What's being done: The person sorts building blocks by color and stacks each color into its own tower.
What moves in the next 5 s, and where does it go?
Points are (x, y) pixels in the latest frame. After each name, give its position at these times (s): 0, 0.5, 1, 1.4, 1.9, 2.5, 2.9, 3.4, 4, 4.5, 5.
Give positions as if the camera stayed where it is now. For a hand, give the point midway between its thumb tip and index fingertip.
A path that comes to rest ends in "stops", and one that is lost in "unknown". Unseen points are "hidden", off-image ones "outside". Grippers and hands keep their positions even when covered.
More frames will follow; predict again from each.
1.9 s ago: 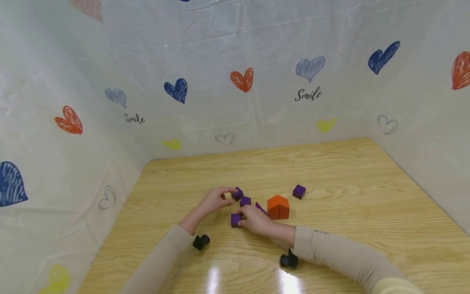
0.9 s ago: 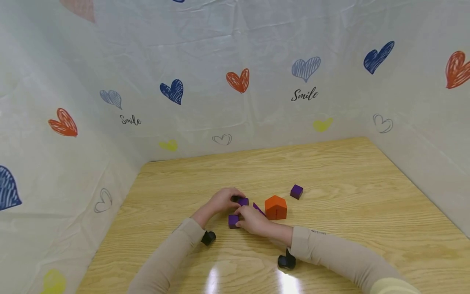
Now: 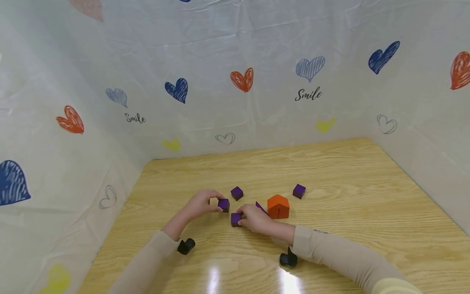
purple cube block: (224, 205) (225, 218) (226, 219) stops
left hand: (222, 207) (224, 220) (225, 223) (225, 223) (225, 223) (225, 223) (226, 219) (228, 192) (234, 195) stops

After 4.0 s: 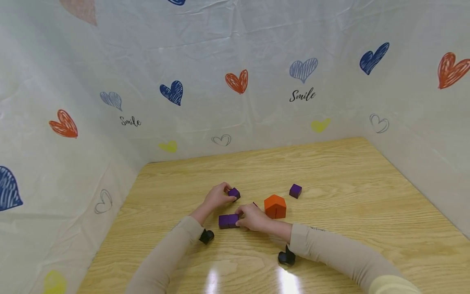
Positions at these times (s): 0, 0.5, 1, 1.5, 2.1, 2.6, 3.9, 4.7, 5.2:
purple cube block: (234, 194) (234, 194) (232, 194) (223, 210) (221, 216) stops
left hand: (231, 196) (231, 197) (229, 196) (220, 213) (219, 219) stops
right hand: (233, 222) (233, 222) (233, 222) (233, 222) (233, 222) (233, 222) (232, 220) (283, 167) (298, 184)

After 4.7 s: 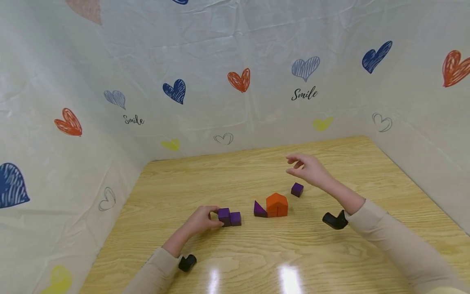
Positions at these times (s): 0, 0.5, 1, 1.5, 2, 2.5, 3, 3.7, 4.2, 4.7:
purple cube block: (297, 189) (297, 189) (297, 189) (298, 191) (301, 181) (280, 184) (246, 203) (235, 213) stops
right hand: (285, 166) (300, 183) (298, 192) (299, 192) (302, 182) (281, 185) (246, 205) (233, 215) (232, 215) (235, 221)

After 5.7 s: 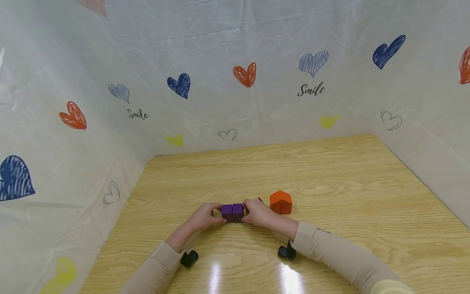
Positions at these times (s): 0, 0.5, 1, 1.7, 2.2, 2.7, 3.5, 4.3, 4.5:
purple triangular block: (260, 199) (260, 199) hidden hidden hidden (254, 217) (250, 214) (243, 197) (237, 200)
right hand: (241, 218) (240, 218) (246, 208) (257, 215) (254, 215) (249, 215) (250, 221) (243, 198) (235, 200)

